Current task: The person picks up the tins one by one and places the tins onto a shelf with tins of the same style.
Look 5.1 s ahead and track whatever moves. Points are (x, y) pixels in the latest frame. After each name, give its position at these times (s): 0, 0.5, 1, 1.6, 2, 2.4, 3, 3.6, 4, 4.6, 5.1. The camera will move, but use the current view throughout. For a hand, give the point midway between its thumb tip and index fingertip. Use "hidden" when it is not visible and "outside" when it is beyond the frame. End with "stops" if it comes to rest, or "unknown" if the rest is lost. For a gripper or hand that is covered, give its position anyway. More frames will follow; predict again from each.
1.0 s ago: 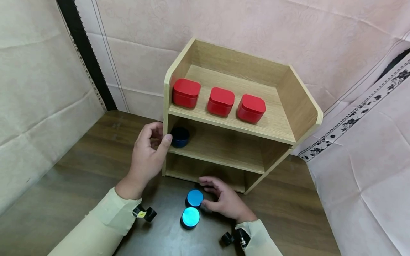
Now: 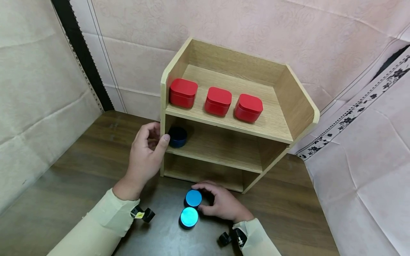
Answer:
round blue tin: (193, 199) (193, 199) (193, 199) (194, 198) (196, 196) (198, 194) (199, 193) (202, 192) (204, 188) (209, 178) (212, 166)
right hand: (194, 197) (193, 197) (192, 198) (194, 197) (196, 196) (198, 193) (199, 192) (201, 191) (203, 188) (208, 177) (212, 165)

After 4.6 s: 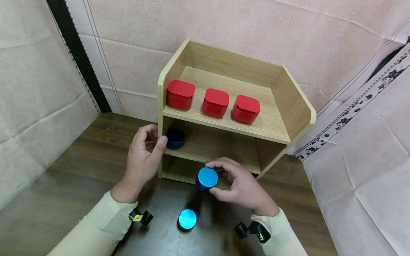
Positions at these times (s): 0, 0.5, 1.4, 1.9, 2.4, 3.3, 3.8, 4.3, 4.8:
round blue tin: (207, 179) (210, 167) (208, 145) (206, 143) stops
right hand: (207, 179) (210, 167) (209, 145) (207, 142) (205, 143) (208, 141) (214, 146) (217, 163) (210, 183)

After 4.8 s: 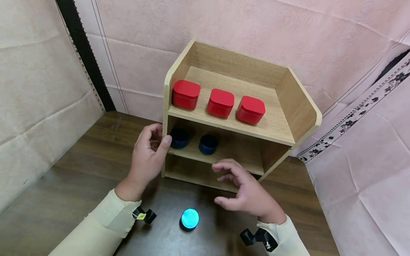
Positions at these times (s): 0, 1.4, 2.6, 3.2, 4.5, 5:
right hand: (213, 183) (194, 210) (188, 220) (188, 220) (190, 219) (191, 217)

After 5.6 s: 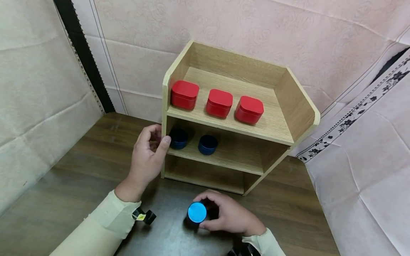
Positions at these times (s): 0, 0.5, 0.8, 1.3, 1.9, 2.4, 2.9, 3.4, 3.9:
round blue tin: (197, 213) (203, 206) (208, 200) (219, 186) (228, 168) (235, 153) (237, 146) stops
right hand: (195, 213) (201, 205) (206, 199) (217, 185) (227, 168) (234, 152) (236, 146) stops

